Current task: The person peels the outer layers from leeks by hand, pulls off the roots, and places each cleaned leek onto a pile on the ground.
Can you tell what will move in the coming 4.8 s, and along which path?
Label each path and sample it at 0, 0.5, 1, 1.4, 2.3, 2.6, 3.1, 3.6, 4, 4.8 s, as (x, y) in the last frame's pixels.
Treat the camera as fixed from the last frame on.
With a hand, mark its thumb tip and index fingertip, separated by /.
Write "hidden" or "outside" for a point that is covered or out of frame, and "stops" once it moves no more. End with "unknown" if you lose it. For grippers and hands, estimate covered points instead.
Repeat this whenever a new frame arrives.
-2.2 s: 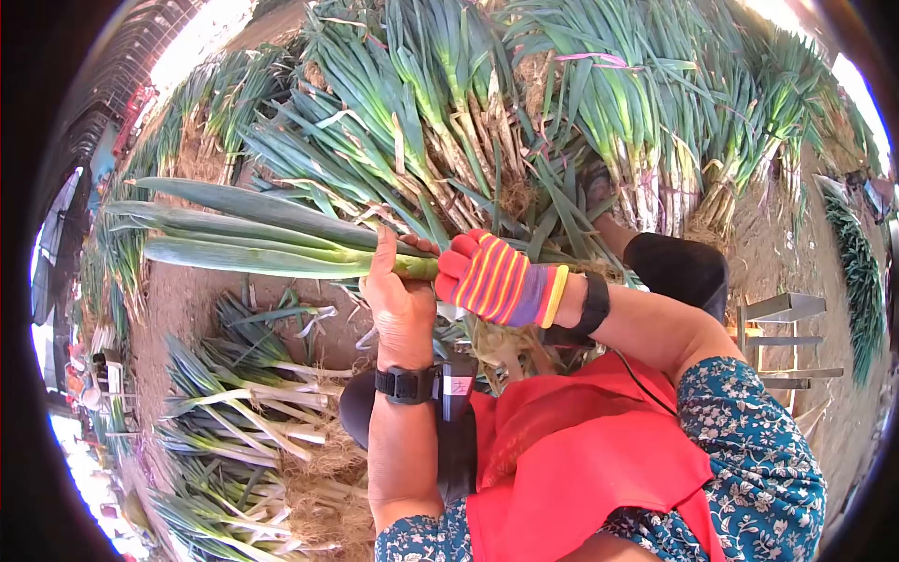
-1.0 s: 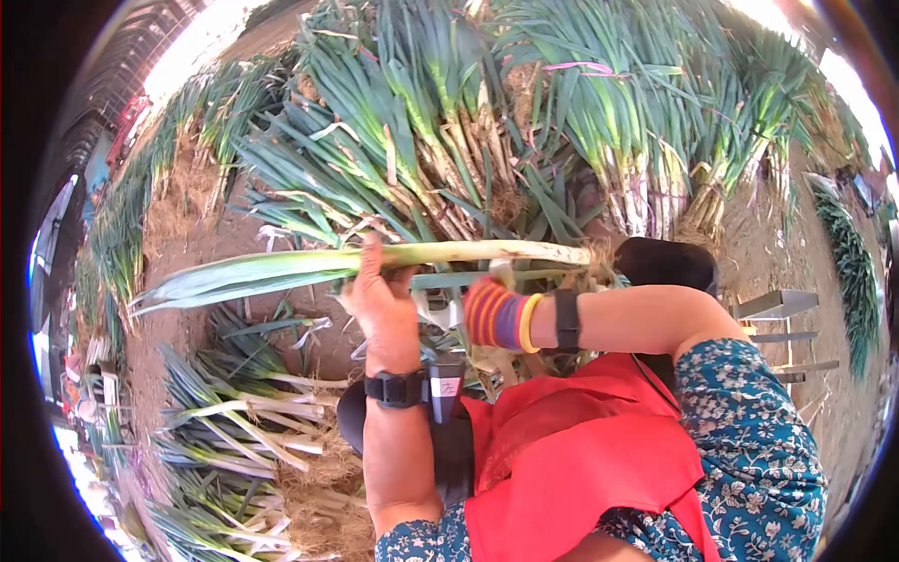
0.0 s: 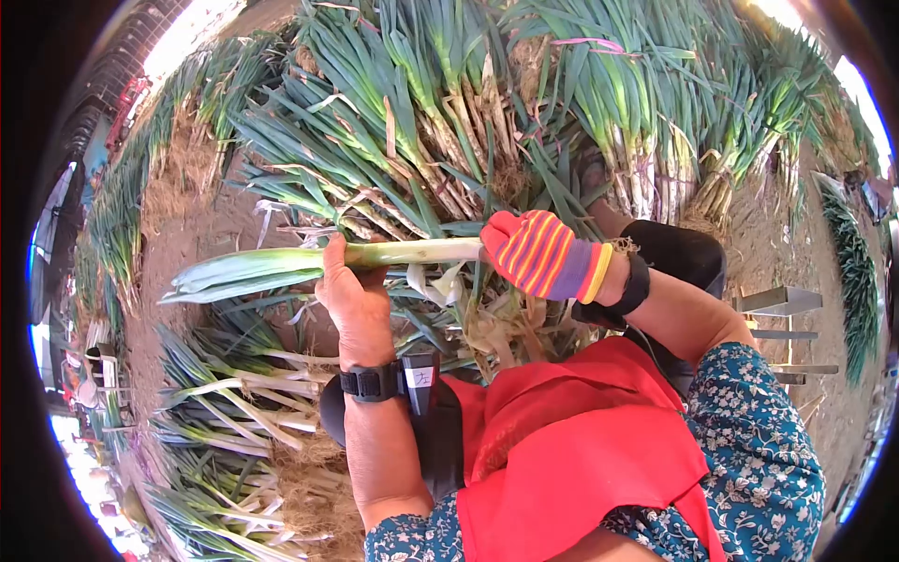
leek with slender white stalk: (382, 254) (331, 288) (329, 291) (313, 313) (267, 342) (255, 359) (170, 411) hidden hidden hidden
leek with broad fanned leaves: hidden hidden hidden hidden hidden hidden (458, 83) (456, 83) (453, 72) (413, 193)
left hand: (333, 235)/(341, 239) (282, 279)/(291, 267) (286, 265)/(301, 260) (260, 282)/(279, 276) (271, 327)/(257, 326) (296, 336)/(287, 342) (170, 398)/(171, 392) (410, 264)/(415, 264) (430, 229)/(435, 229) (404, 191)/(411, 179)
right hand: (495, 262)/(502, 247) (613, 248)/(619, 241) (446, 304)/(457, 288) (526, 253)/(532, 247) (499, 299)/(477, 267) (483, 383)/(463, 372) (530, 300)/(529, 288) (482, 164)/(491, 145) (472, 182)/(474, 169) (551, 351)/(541, 325)

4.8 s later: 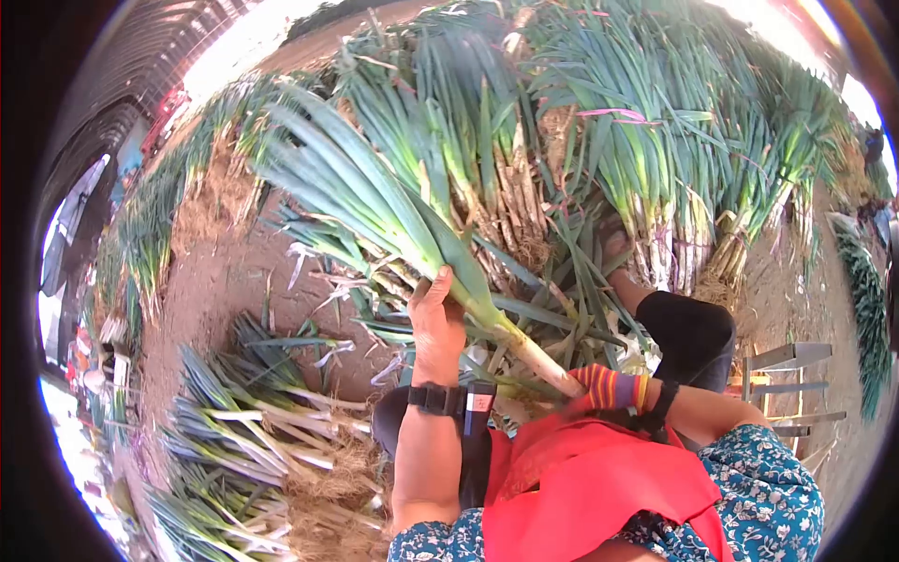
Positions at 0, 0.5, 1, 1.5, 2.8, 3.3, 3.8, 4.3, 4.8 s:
leek with broad fanned leaves: (452, 278) (425, 322) (383, 332) (383, 321) (350, 383) (355, 384) (358, 388) (338, 399) (371, 390)
left hand: (443, 270)/(448, 258) (427, 314)/(405, 285) (379, 320)/(360, 303) (384, 308)/(380, 297) (308, 362)/(324, 367) (326, 367)/(340, 367) (335, 369)/(349, 368) (310, 382)/(320, 383) (297, 354)/(310, 359)
right hand: (564, 415)/(557, 391) (448, 342)/(444, 312) (624, 375)/(614, 358) (483, 351)/(473, 320) (576, 323)/(576, 306) (415, 403)/(413, 389) (424, 409)/(419, 399) (600, 318)/(608, 309) (545, 408)/(527, 384)

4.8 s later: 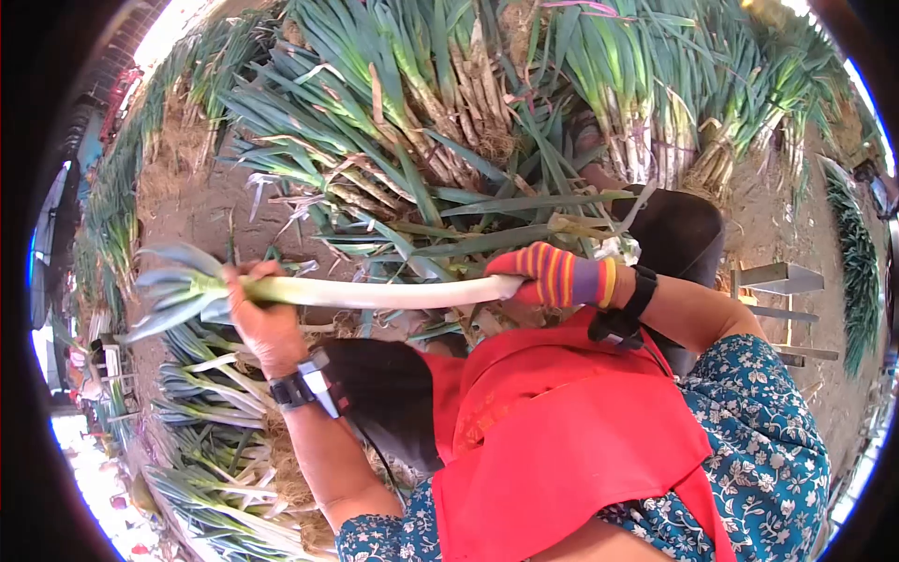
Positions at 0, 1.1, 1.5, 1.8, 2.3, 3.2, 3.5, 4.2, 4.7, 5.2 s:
leek with broad fanned leaves: (295, 291) (236, 319) (169, 405) hidden hidden hidden hidden hidden hidden hidden
leek with pale green leaves: hidden hidden hidden (403, 52) (409, 39) (319, 28) (156, 150) (196, 175) (295, 186) (305, 185)
left hand: (224, 268)/(238, 271) (246, 301)/(246, 299) (170, 397)/(160, 396) (255, 217)/(262, 212) (393, 174)/(399, 175) (385, 121)/(395, 111) (327, 152)/(321, 148) (460, 281)/(469, 272) (343, 186)/(340, 158) (336, 177)/(319, 156)
right hand: (506, 303)/(484, 275) (570, 244)/(566, 215) (492, 249)/(487, 234) (469, 201)/(468, 187) (434, 119)/(442, 104) (474, 240)/(467, 221) (421, 248)/(414, 232) (450, 193)/(454, 183) (431, 225)/(422, 200) (391, 261)/(383, 211)

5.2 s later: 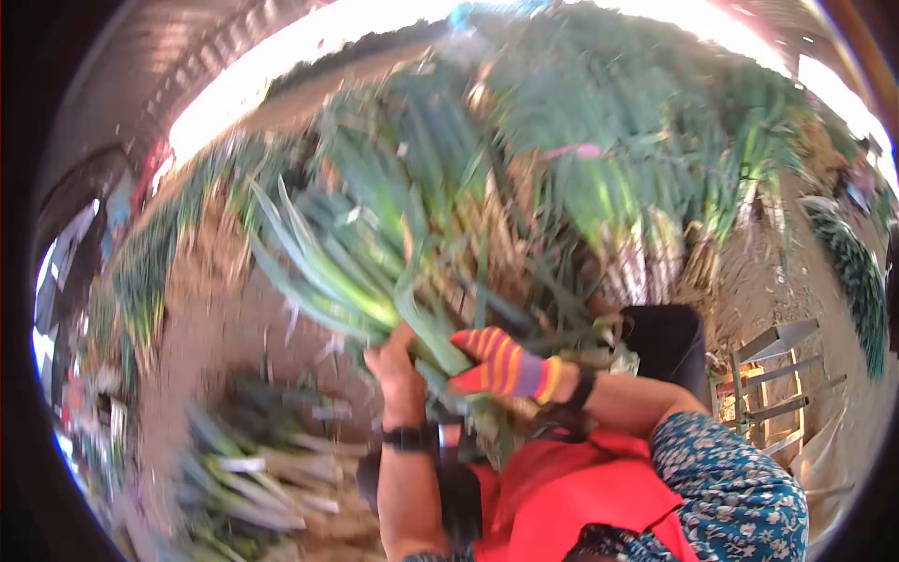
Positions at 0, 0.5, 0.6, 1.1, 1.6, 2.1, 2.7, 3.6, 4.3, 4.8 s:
leek with pale green leaves: (407, 334) (373, 356) (380, 352) (379, 354) (399, 336) (413, 327) (402, 315) (381, 337) stops
left hand: (405, 325)/(388, 306) (357, 342)/(353, 329) (363, 339)/(360, 328) (372, 344)/(377, 339) (365, 331)/(369, 323) (396, 319)/(406, 305) (424, 331)/(424, 312) (416, 343)/(413, 328) (410, 338)/(417, 341) (493, 405)/(493, 400)
right hand: (456, 388)/(446, 352) (515, 363)/(512, 329) (472, 373)/(461, 339) (456, 359)/(456, 351) (522, 416)/(519, 411) (515, 385)/(512, 369) (498, 382)/(495, 367) (491, 394)/(486, 379) (496, 386)/(496, 367) (490, 378)/(494, 349)

